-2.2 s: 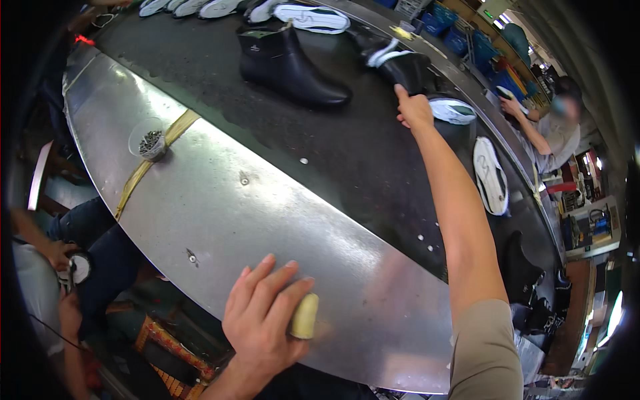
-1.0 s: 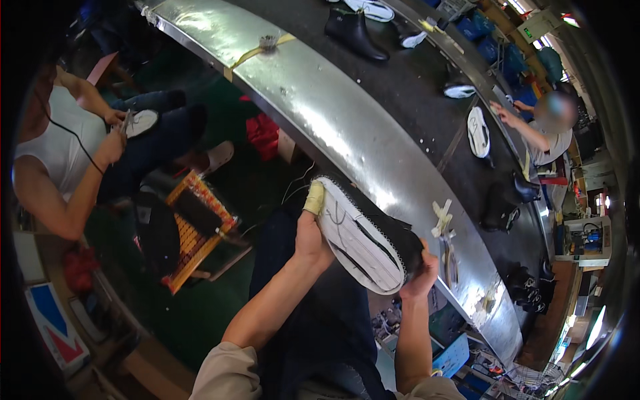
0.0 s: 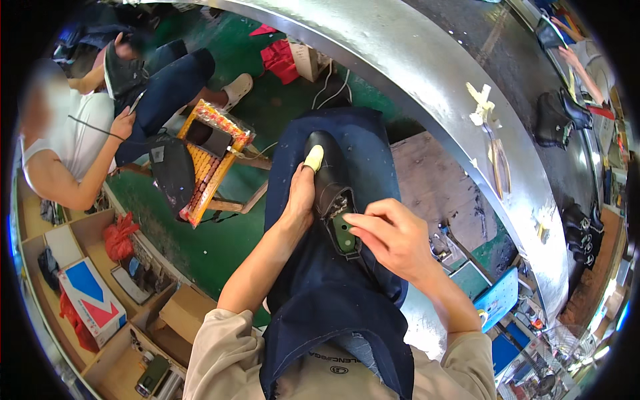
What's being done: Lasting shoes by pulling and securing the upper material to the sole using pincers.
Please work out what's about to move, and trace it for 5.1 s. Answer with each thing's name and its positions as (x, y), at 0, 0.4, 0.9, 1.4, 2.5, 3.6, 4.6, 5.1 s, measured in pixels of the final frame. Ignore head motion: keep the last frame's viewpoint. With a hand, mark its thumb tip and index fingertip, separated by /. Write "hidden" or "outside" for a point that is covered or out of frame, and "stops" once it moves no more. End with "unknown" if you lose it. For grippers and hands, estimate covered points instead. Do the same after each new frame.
black ankle boot with white insole: (331, 190) (346, 187) (342, 193) (344, 177) (341, 186) (335, 189) (341, 186) (350, 193)
metal lasting pincers: (496, 155) (496, 155) (496, 155) (489, 152) (357, 178) (360, 170) (339, 208) (343, 218)
left hand: (316, 161)/(328, 159) (332, 166)/(333, 155) (327, 168)/(335, 159) (317, 137)/(327, 115) (336, 161)/(334, 137) (332, 156)/(337, 135) (330, 174)/(327, 140) (319, 202)/(335, 200)
right hand: (355, 234)/(352, 219) (363, 234)/(377, 226) (362, 264)/(366, 257) (492, 149)/(500, 132) (350, 188)/(357, 191) (354, 193)/(365, 190) (359, 221)/(356, 214) (348, 227)/(364, 222)

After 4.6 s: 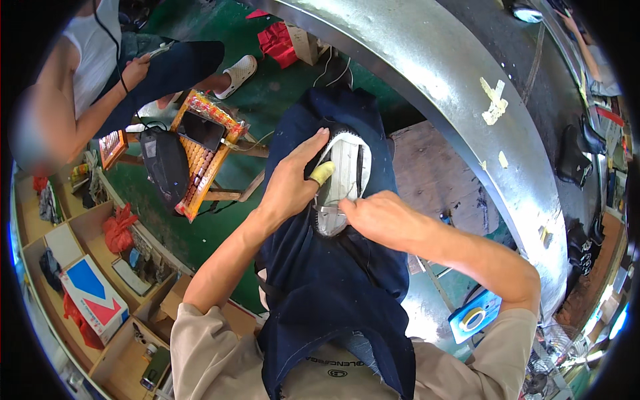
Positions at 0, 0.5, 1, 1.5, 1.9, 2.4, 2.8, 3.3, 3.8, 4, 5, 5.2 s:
black ankle boot with white insole: (340, 182) (350, 186) (344, 182) (346, 186) (346, 184) (346, 181) (349, 196) (338, 201) (332, 198) (333, 200) (330, 229) (301, 230)
metal lasting pincers: (338, 207) (341, 218) (342, 221) (348, 231) (350, 236) (369, 230) (362, 211) (343, 193) (355, 190) (330, 173) (380, 165) (379, 166)
left hand: (329, 168)/(325, 132) (317, 196)/(334, 193) (329, 186)/(347, 194) (345, 195)/(346, 193) (351, 203)/(349, 196) (338, 218)/(322, 193) (333, 228)/(306, 185) (319, 188)/(314, 155) (324, 189)/(309, 145) (328, 185)/(309, 146) (305, 261)/(317, 210) (257, 255)/(248, 209)
right hand: (359, 219)/(356, 212) (347, 227)/(364, 221) (335, 230)/(344, 226) (354, 243)/(371, 232) (351, 250)/(371, 244) (369, 248)/(380, 252) (367, 224)/(381, 215) (345, 204)/(360, 194) (350, 207)/(364, 206) (336, 189)/(351, 182) (370, 177)/(380, 179) (366, 177)/(375, 179)

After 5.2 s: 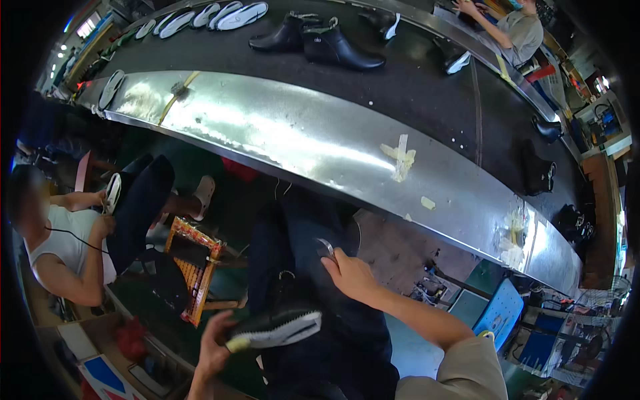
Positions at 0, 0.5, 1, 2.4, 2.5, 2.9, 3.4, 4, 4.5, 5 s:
black ankle boot with white insole: (282, 318) (297, 270) (312, 261) (304, 265) (305, 262) (296, 266) (293, 267) (303, 262) (304, 268) (305, 268)
metal lasting pincers: (327, 250) (334, 261) (312, 275) (292, 265) (302, 259) (310, 297) (325, 285) (304, 278) (311, 271) (321, 263)
left hand: (250, 343)/(235, 310) (274, 220)/(292, 227) (281, 256)/(294, 242) (305, 276)/(287, 257) (302, 274)/(285, 256) (293, 275)/(278, 257) (303, 290)/(266, 261) (316, 289)/(271, 251) (289, 262)/(294, 246) (300, 258)/(286, 245)
right hand: (323, 262)/(334, 261) (326, 281)/(326, 272) (317, 287)/(324, 282) (305, 274)/(312, 263) (306, 273)/(314, 263) (320, 308)/(336, 296) (332, 306)/(343, 303) (319, 287)/(324, 277) (314, 285)/(323, 284) (324, 278)/(328, 283)

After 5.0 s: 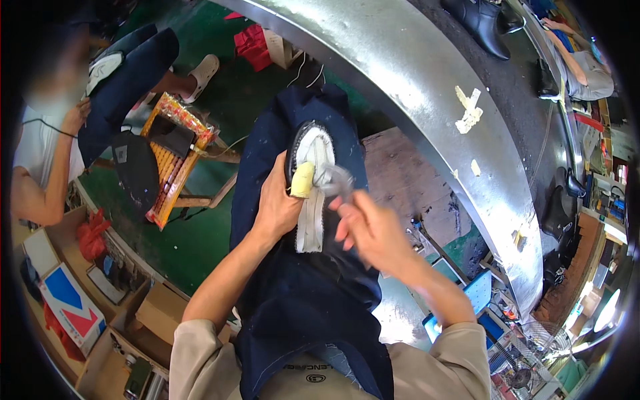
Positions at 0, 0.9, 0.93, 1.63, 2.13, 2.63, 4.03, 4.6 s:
black ankle boot with white insole: (312, 185) (313, 174) (317, 179) (334, 163) (535, 140) (544, 156) stops
black ankle boot with white insole: (546, 82) (546, 82) (546, 82) (546, 82) (546, 82) (546, 82) (290, 198) (314, 209)
metal lasting pincers: (340, 187) (381, 190) (383, 188) (467, 136) stops
left hand: (311, 172)/(295, 151) (259, 160)/(298, 161) (269, 159)/(305, 166) (291, 160)/(302, 142) (271, 167)/(282, 148) (248, 156)/(247, 145) (277, 170)/(303, 167) (287, 170)/(294, 166)
right hand: (339, 207)/(338, 213) (381, 182)/(370, 190) (383, 181)/(372, 188) (346, 229)/(369, 173) (533, 141)/(544, 148) (523, 72)/(522, 80) (324, 201)/(326, 174) (338, 228)/(352, 227)

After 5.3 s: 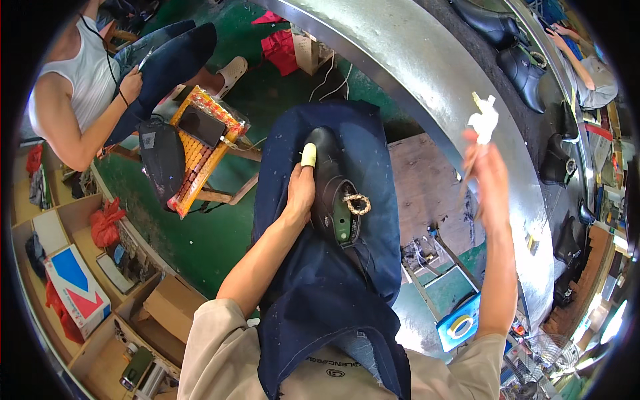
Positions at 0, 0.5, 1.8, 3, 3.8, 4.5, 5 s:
black ankle boot with white insole: (332, 188) (338, 188) (349, 197) (319, 188) (318, 194) (313, 194) (310, 194)
metal lasting pincers: (474, 160) (390, 209) (399, 239) (375, 143) (349, 178) (339, 170) (337, 170)
left hand: (311, 155)/(320, 160) (315, 158)/(314, 161) (327, 162)/(319, 159) (328, 155)/(320, 126) (322, 148)/(320, 121) (317, 155)/(313, 125) (316, 151)/(312, 126)
right hand: (473, 155)/(465, 148) (410, 222)/(416, 217) (397, 249)/(402, 260) (350, 164)/(365, 149) (350, 171)/(333, 176) (336, 175)/(343, 176) (331, 178)/(340, 181)

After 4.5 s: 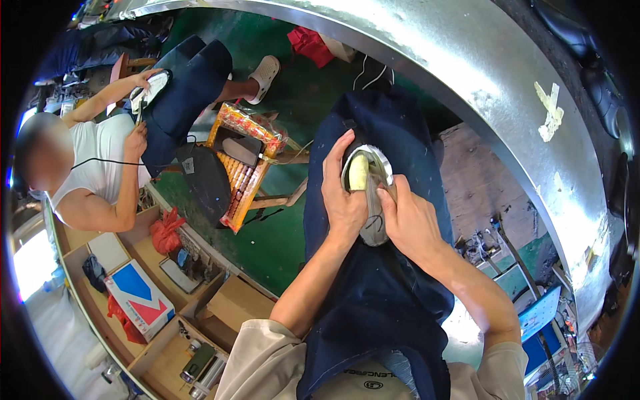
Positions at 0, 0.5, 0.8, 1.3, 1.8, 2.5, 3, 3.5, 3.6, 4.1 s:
black ankle boot with white insole: (368, 190) (368, 193) (363, 195) (370, 197) (377, 191) (381, 191) (377, 192) (387, 184) (387, 185) (390, 201)
metal lasting pincers: (385, 185) (383, 184) (377, 178) (387, 155) (383, 210) (374, 229) (385, 236) (411, 226) (409, 208) (397, 188)
left hand: (359, 168)/(349, 136) (357, 164)/(349, 137) (353, 151)/(356, 129) (362, 169)/(361, 128) (352, 185)/(354, 164) (356, 214)/(373, 203) (369, 196)/(382, 200) (374, 218)/(359, 191) (376, 217)/(354, 186) (359, 196)/(358, 167)
right hand: (381, 191)/(390, 189) (377, 195)/(388, 195) (376, 201)/(387, 199) (383, 177)/(394, 174) (406, 218)/(408, 210) (384, 241)/(397, 236) (378, 253)/(390, 253) (409, 247)/(419, 245) (407, 234)/(417, 225) (407, 205)/(419, 197)

